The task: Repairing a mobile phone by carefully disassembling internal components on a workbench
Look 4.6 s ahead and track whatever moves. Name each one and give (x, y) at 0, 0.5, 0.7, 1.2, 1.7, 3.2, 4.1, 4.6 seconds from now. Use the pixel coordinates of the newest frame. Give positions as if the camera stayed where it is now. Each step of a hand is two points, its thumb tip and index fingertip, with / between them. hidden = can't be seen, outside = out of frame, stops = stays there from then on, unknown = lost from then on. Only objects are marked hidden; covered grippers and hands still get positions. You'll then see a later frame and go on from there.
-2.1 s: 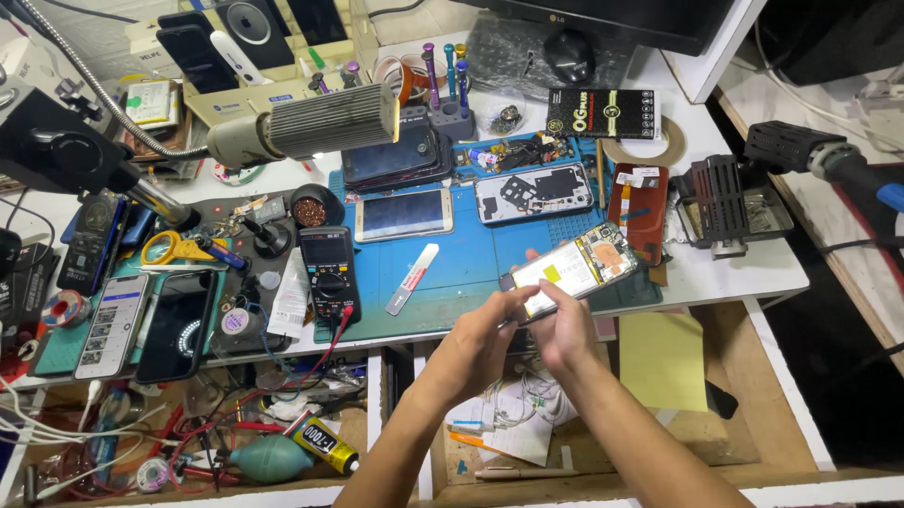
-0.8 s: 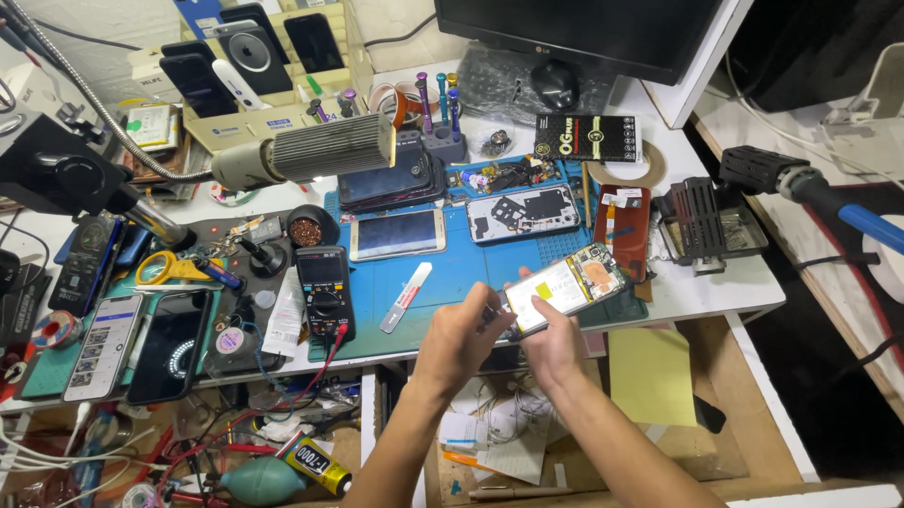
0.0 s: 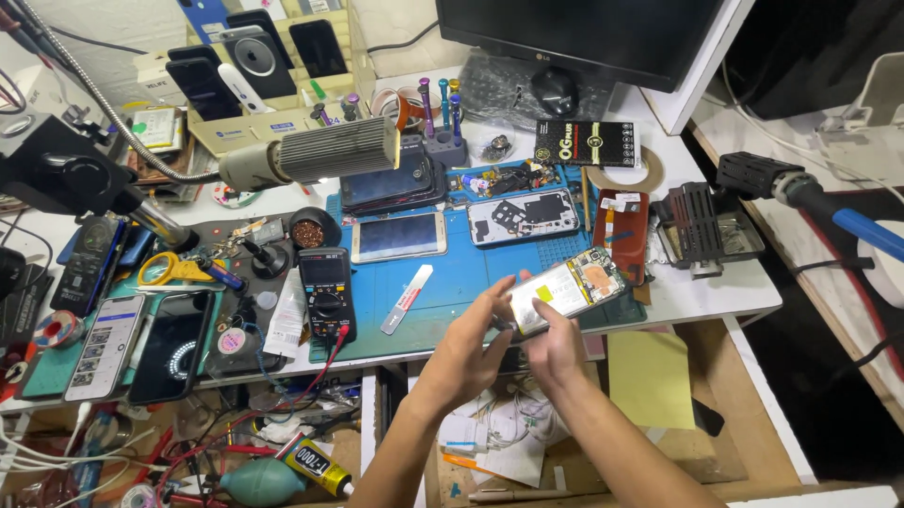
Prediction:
small black precision screwdriver: (500, 319) (500, 330) (485, 316) (492, 316) (494, 317) (456, 300) hidden hidden
left hand: (511, 334)/(509, 323) (511, 336)/(513, 331) (508, 308)/(481, 312) (515, 324)/(499, 312) (514, 326)/(499, 308) (475, 301)/(463, 276) (511, 339)/(510, 341) (515, 337)/(509, 331)

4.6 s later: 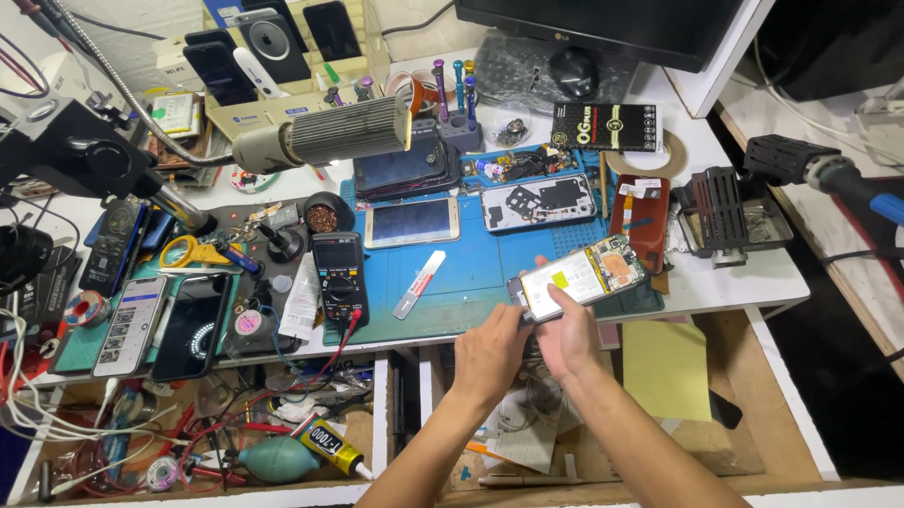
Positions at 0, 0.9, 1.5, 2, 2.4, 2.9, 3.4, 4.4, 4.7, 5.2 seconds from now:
small black precision screwdriver: hidden (457, 291) (483, 285) (462, 273) (468, 273) (468, 282) (491, 306) (508, 300) (508, 309) (461, 287)
left hand: (528, 325)/(522, 318) (470, 289)/(461, 278) (494, 278)/(483, 271) (469, 264)/(458, 259) (474, 264)/(466, 258) (481, 268)/(470, 263) (505, 300)/(494, 293) (525, 303)/(512, 290) (520, 320)/(518, 292) (485, 287)/(464, 270)

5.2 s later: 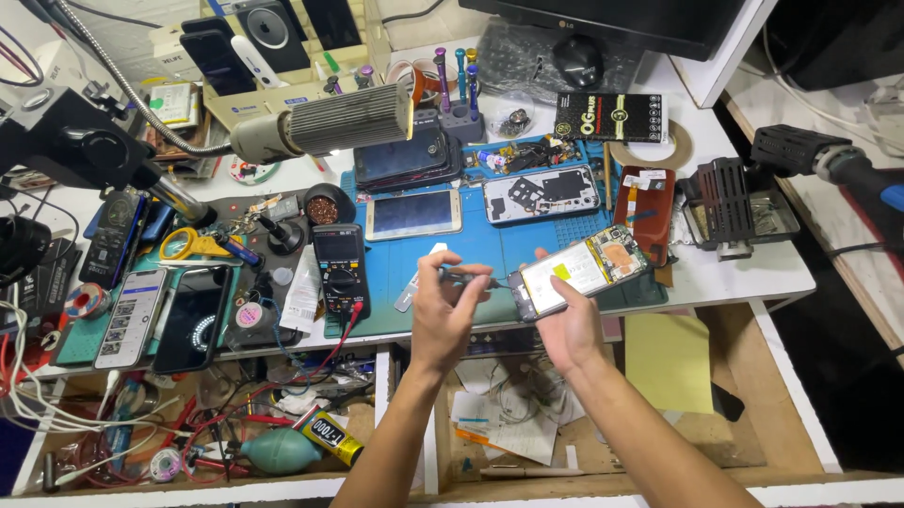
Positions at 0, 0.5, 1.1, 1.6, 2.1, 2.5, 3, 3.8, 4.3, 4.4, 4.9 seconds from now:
opened smartphone with exposed battery: (578, 272) (578, 272) (577, 270) (578, 269) (578, 270) (579, 270) (576, 274) (577, 271) (648, 245) (662, 245) (684, 245)
small black precision screwdriver: (462, 279) (414, 301) (427, 299) hidden hidden hidden hidden hidden hidden hidden hidden
left hand: (486, 279)/(465, 262) (434, 291)/(412, 298) (422, 308)/(437, 296) (416, 314)/(437, 297) (448, 284)/(454, 282) (464, 287)/(460, 290) (452, 279)/(454, 279) (495, 197)/(494, 195) (476, 258)/(476, 254) (469, 271)/(468, 266) (468, 270)/(462, 269)
right hand: (549, 279)/(568, 250) (551, 278)/(571, 249) (551, 278)/(571, 247) (553, 277)/(570, 249) (552, 275)/(567, 252) (554, 277)/(568, 251) (551, 278)/(563, 253) (550, 277)/(562, 251) (616, 248)/(645, 210) (629, 248)/(663, 212) (653, 245)/(682, 216)

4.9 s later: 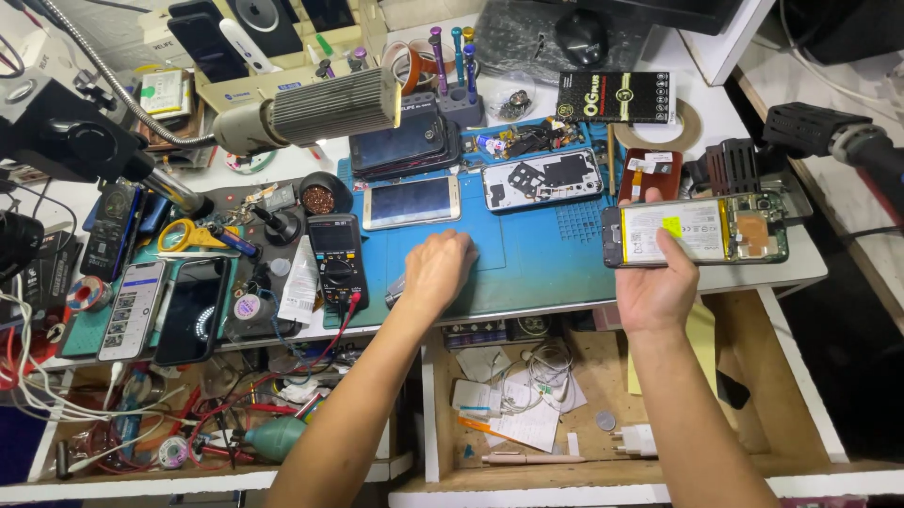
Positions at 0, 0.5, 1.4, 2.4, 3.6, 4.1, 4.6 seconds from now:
opened smartphone with exposed battery: (694, 231) (677, 233) (647, 235) (637, 239) (592, 254) stops
small black precision screwdriver: hidden hidden hidden hidden hidden (460, 269) (442, 264)
left hand: (470, 259)/(464, 258) (500, 190)/(499, 190) (466, 281)/(463, 279) (482, 266)/(477, 265) (434, 277)/(443, 270) (467, 277)/(470, 254) (439, 277)/(436, 269)
right hand: (661, 232)/(692, 201) (645, 233)/(676, 200) (617, 240)/(645, 206) (606, 245)/(633, 210) (572, 260)/(579, 230) stops

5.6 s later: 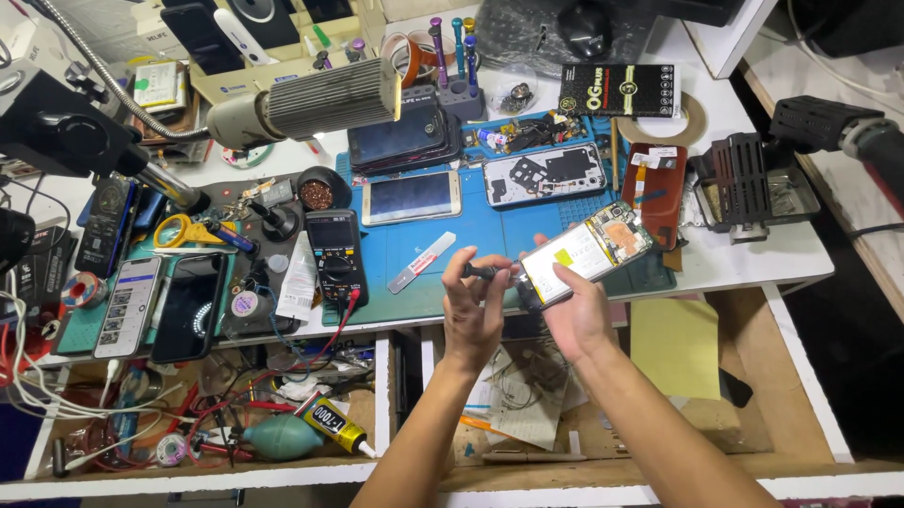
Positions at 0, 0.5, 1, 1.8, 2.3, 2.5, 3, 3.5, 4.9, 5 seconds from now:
small black precision screwdriver: (486, 272) (493, 279) (492, 279) (503, 274) (501, 284) (490, 278) (513, 275) (508, 272) (496, 268) (497, 265)
left hand: (505, 275)/(472, 247) (511, 282)/(485, 255) (511, 281)/(483, 255) (517, 282)/(507, 276) (513, 285)/(509, 277) (505, 276)/(493, 272) (511, 281)/(508, 282) (513, 287)/(510, 273) (514, 260)/(497, 261) (505, 256)/(499, 263)

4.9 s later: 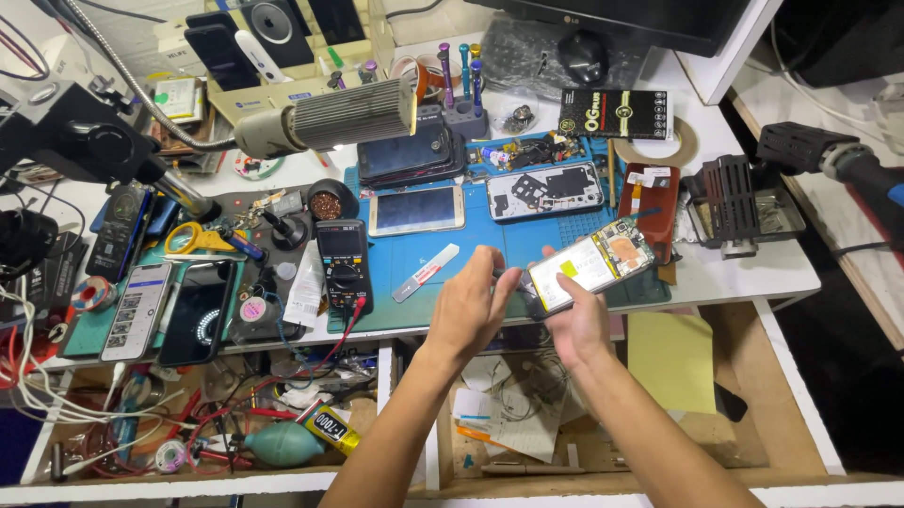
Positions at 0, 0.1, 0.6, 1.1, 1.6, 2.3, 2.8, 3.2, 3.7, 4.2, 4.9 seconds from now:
small black precision screwdriver: (500, 278) (501, 275) (507, 277) (498, 275) (443, 286) (439, 288) (436, 290) (442, 273) (443, 264) (476, 275) (478, 274)
left hand: (518, 270)/(501, 271) (509, 267)/(502, 274) (524, 270)/(505, 272) (511, 287)/(502, 262) (462, 282)/(440, 293) (449, 298)/(473, 273) (426, 298)/(435, 293) (452, 278)/(454, 257) (454, 270)/(450, 238) (492, 274)/(477, 251) (490, 274)/(476, 254)

